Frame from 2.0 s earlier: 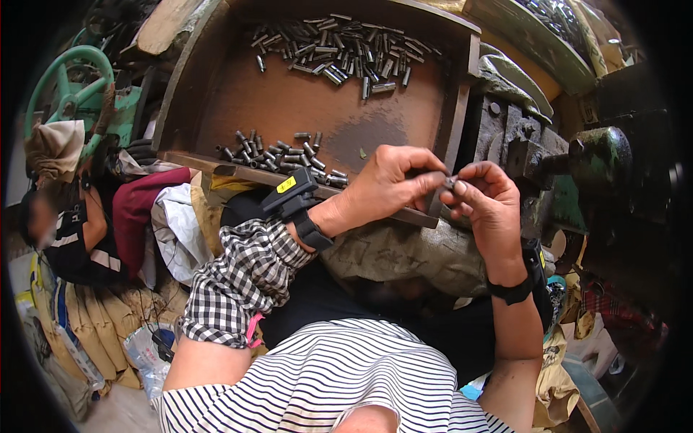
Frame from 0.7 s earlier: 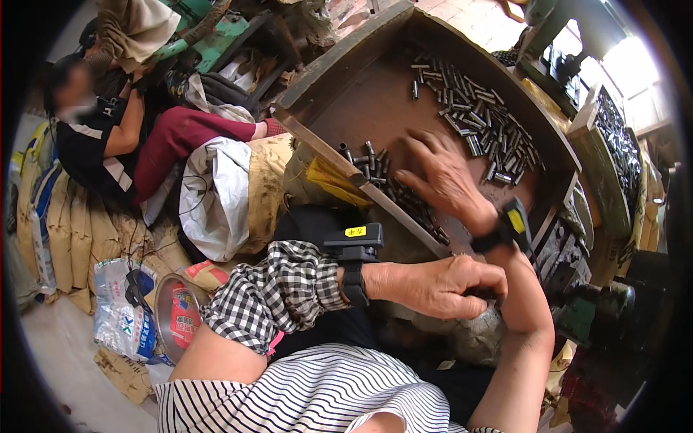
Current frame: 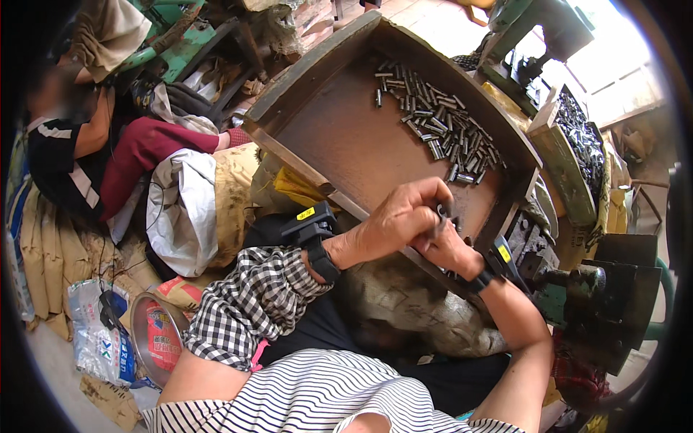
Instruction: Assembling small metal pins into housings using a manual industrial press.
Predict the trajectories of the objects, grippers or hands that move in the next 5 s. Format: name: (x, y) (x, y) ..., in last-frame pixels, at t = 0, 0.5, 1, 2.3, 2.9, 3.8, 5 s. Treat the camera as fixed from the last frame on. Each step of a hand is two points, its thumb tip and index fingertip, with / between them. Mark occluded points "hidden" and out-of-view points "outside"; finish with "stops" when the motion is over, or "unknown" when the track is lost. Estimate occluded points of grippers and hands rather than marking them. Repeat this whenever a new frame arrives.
pile of metal housings: (455, 236) (452, 254) stops
pile of shiny metal pins: (442, 123) (426, 110) (457, 126) (475, 168) stops
handful of pin-and-housing assemblies: (442, 214) hidden hidden hidden hidden (457, 230) (468, 254)
left hand: (436, 220)/(450, 208) (437, 240)/(444, 235) (441, 240)/(442, 238) unknown
right hand: (415, 248)/(404, 233) (443, 126)/(444, 102) (371, 93)/(381, 75) (468, 231)/(472, 228) (469, 261)/(472, 247) (478, 259)/(479, 251) (482, 260)/(486, 253)

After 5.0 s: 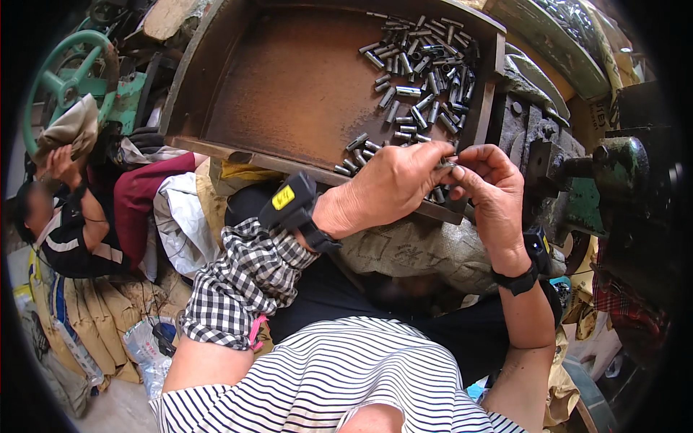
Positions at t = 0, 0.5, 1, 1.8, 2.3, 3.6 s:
handful of pin-and-housing assemblies: (442, 165) (437, 155) (397, 141) (413, 139) (415, 131) (402, 131)
small metal pin: hidden hidden hidden (419, 118) (438, 149) hidden
left hand: (444, 165)/(444, 146) (425, 154)/(448, 127) (402, 148)/(400, 135) (426, 149)/(418, 142) (432, 142)/(436, 137) (413, 132)/(416, 129)
right hand: (463, 166)/(467, 156) (449, 163)/(448, 156) (442, 177)/(442, 173) (456, 169)/(457, 163) (470, 156)/(463, 155) (511, 230)/(516, 209)

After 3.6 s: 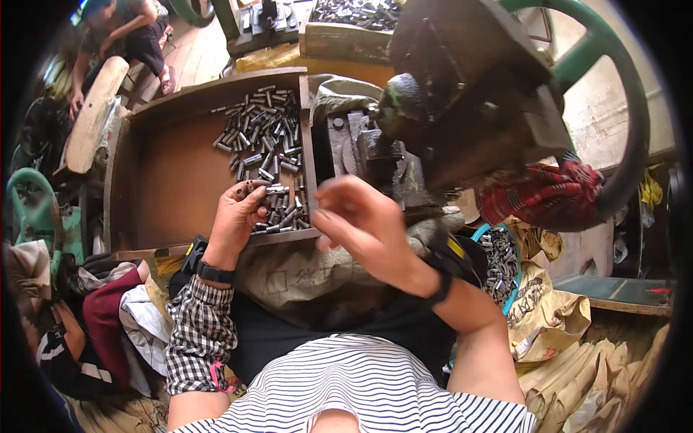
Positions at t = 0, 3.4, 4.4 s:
green press handwheel with red plaid cloth: (579, 114) (607, 174) hidden
handful of pin-and-housing assemblies: (254, 192) (354, 147) (360, 152)
left hand: (261, 188)/(264, 185) (362, 148)/(364, 144) (352, 150)/(357, 144)
right hand: (325, 218)/(328, 202) (651, 175)/(647, 154) unknown

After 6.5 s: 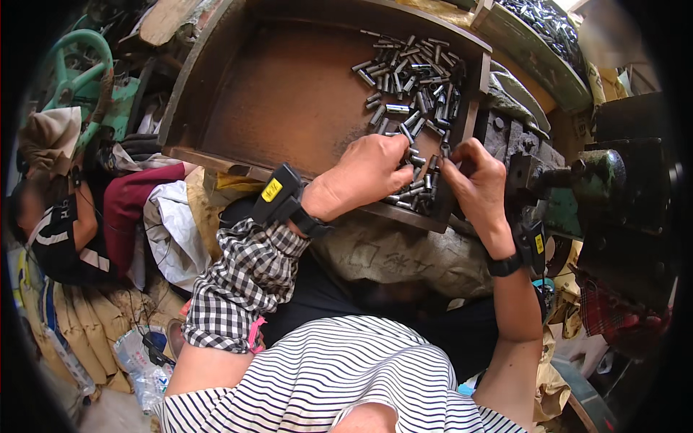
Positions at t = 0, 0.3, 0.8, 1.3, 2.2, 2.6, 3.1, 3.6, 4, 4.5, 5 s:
handful of pin-and-housing assemblies: hidden hidden hidden hidden (435, 182) (373, 119) (388, 129) (403, 140) (414, 150) stops
small metal housing: (445, 155) (451, 173) (446, 167) (448, 170) hidden hidden hidden hidden hidden hidden hidden
small metal pin: hidden (422, 167) (432, 164) (438, 165) hidden hidden hidden hidden hidden hidden hidden
left hand: (401, 162)/(399, 154) (414, 157)/(424, 159) (424, 153)/(431, 156) (433, 162)/(437, 159) (440, 209)/(452, 177) (381, 127)/(386, 120) (389, 151)/(394, 146) (391, 160)/(391, 154) (418, 163)/(423, 162) (424, 155)/(429, 156) (426, 154)/(430, 158)
right hand: (446, 158)/(456, 155) (456, 172)/(453, 156) (464, 166)/(456, 169) (465, 168)/(460, 176) (442, 191)/(442, 200) (429, 139)/(423, 131) (438, 176)/(448, 164) (443, 178)/(446, 165) (450, 176)/(450, 171) (458, 168)/(449, 172) (458, 171)/(453, 174)

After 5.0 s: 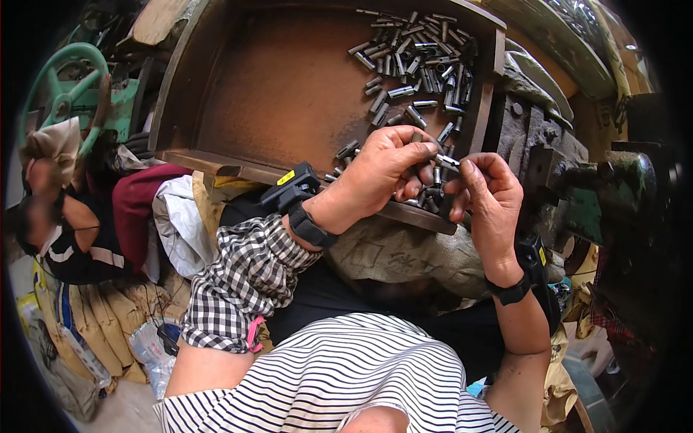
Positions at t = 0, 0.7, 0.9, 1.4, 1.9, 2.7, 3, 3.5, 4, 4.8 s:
handful of pin-and-housing assemblies: (420, 141) (436, 172) (400, 115) hidden hidden (416, 140) (418, 140) (421, 145) (430, 161) (405, 162)
small metal housing: hidden hidden hidden (434, 139) (454, 167) (453, 167) (455, 168) (456, 170) (449, 178) hidden
left hand: (431, 145)/(437, 149) (439, 182)/(452, 149) (402, 121)/(411, 117) (392, 167)/(394, 154) (392, 172)/(381, 159) (430, 153)/(433, 152) (434, 152)/(432, 154) (438, 161)/(437, 154) (443, 177)/(443, 168) (415, 167)/(414, 161)
right hand: (469, 164)/(464, 167) (450, 161)/(447, 170) (435, 128)/(438, 129) (438, 146)/(449, 136) (453, 177)/(455, 158) (472, 162)/(466, 166) (475, 163)/(467, 166) (476, 163)/(469, 166) (468, 168)/(462, 174) (643, 330)/(650, 323)

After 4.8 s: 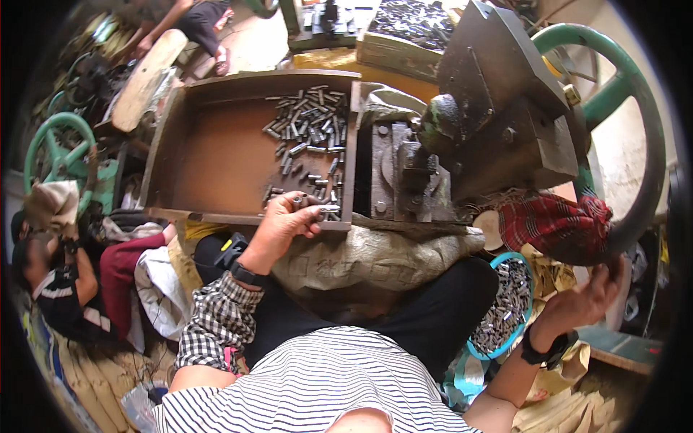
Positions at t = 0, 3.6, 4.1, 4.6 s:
green press handwheel with red plaid cloth: (593, 146) hidden (617, 276) (587, 321)
handful of pin-and-housing assemblies: (309, 205) (410, 176) (402, 174) hidden
left hand: (316, 206)/(317, 202) (402, 175)/(407, 169) (400, 173)/(398, 168) (295, 197)/(294, 186)

